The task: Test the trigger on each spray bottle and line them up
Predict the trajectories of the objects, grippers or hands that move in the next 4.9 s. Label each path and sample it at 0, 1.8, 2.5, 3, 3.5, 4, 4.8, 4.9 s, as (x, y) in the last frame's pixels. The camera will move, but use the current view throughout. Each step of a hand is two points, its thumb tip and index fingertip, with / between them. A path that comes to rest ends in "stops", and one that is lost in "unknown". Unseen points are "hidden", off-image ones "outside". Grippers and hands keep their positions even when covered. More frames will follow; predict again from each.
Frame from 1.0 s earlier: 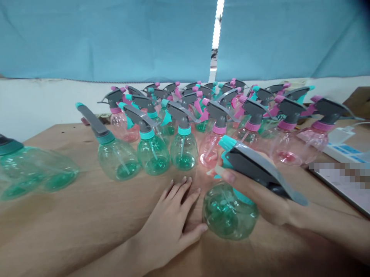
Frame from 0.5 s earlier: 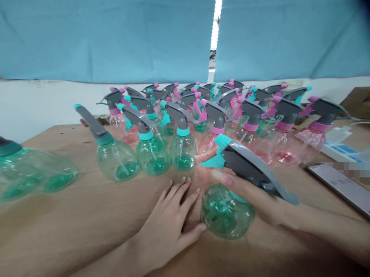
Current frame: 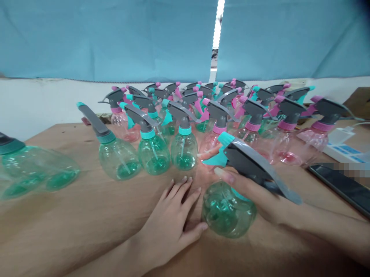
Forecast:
green spray bottle with grey and teal trigger: (232, 195) (234, 198) (242, 194) (244, 196) (244, 197) (239, 210) (226, 215) (227, 215)
left hand: (204, 225)/(203, 191) (226, 235)/(218, 182) (246, 230)/(235, 179) (246, 229)/(236, 180) (247, 234)/(235, 182) (237, 247)/(226, 187) (200, 235)/(192, 182) (199, 233)/(192, 183)
right hand: (218, 175)/(211, 163) (219, 190)/(221, 170) (335, 206)/(348, 181) (360, 203)/outside (314, 219)/(310, 174) (239, 236)/(220, 174) (202, 184)/(221, 197) (203, 185)/(223, 198)

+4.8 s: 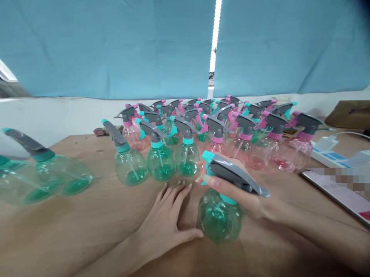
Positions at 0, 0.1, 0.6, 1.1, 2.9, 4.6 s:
green spray bottle with grey and teal trigger: (223, 202) (223, 202) (224, 200) (223, 200) (227, 201) (48, 245)
left hand: (204, 234)/(196, 185) (203, 233)/(196, 187) (197, 222)/(196, 193) (194, 217)/(194, 193) (193, 216)/(194, 193) (64, 259)/(45, 226)
right hand: (205, 180)/(220, 191) (206, 180)/(221, 191) (206, 185)/(205, 176) (207, 183)/(212, 179) (211, 179)/(224, 188) outside/(33, 236)

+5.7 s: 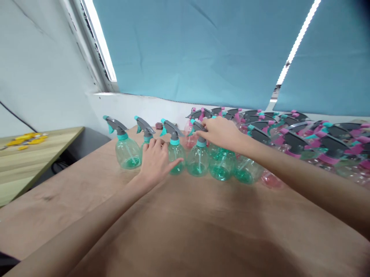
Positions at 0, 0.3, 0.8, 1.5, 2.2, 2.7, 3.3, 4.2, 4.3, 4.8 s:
green spray bottle with grey and teal trigger: (199, 152) (200, 156) (219, 192) (333, 230) (334, 210) (337, 207) (337, 208) (340, 207) (335, 208) (329, 210)
left hand: (181, 158)/(171, 146) (180, 157)/(169, 144) (232, 222)/(215, 174) outside/(330, 205) (319, 256)/(293, 194) (287, 238)/(278, 206) (288, 236)/(279, 205) stops
right hand: (199, 132)/(205, 133) (198, 134)/(206, 137) (226, 166)/(238, 171) (352, 222)/(327, 193) (327, 180)/(315, 173) (335, 180)/(320, 175) (338, 179)/(331, 186) (333, 184)/(314, 169) (325, 186)/(314, 174) (323, 189)/(308, 180)

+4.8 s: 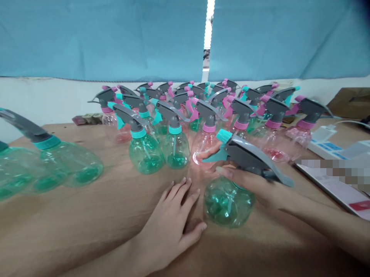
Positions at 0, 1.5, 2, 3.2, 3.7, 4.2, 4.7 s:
right hand: (222, 172)/(209, 165) (224, 170)/(207, 155) (221, 169)/(208, 150) (222, 177)/(209, 181) unknown

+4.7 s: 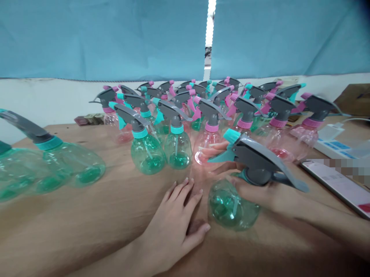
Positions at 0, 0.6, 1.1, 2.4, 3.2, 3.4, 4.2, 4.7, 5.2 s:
right hand: (224, 178)/(211, 173) (216, 181)/(215, 185) (222, 179)/(218, 177) (228, 178)/(227, 183) (224, 177)/(222, 181) (222, 176)/(223, 178) (222, 177)/(221, 180) (219, 176)/(220, 179) (218, 179)/(208, 180)

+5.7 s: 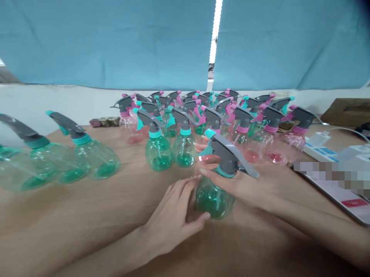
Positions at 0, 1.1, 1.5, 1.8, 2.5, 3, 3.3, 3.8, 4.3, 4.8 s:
green spray bottle with grey and teal trigger: (218, 185) (117, 203) (116, 179) (121, 164) (124, 154) (126, 151) stops
green spray bottle with grey and teal trigger: (157, 145) (157, 145) (157, 145) (157, 145) (157, 149) (159, 157) (166, 173) (193, 201) (217, 198) (225, 189)
left hand: (204, 213)/(202, 182) (126, 215)/(114, 186) (116, 194)/(111, 171) (125, 172)/(112, 159) (129, 158)/(117, 145) (123, 166)/(115, 152) (148, 195)/(140, 170) (207, 235)/(192, 184) (237, 234)/(214, 179) (248, 223)/(221, 168)
right hand: (204, 169)/(203, 166) (73, 210)/(90, 182) (117, 198)/(129, 161) (131, 128)/(142, 117) (143, 123)/(148, 118) (143, 130)/(147, 125) (149, 145)/(153, 136) (182, 194)/(182, 174) (211, 205)/(210, 176) (217, 170)/(216, 162)

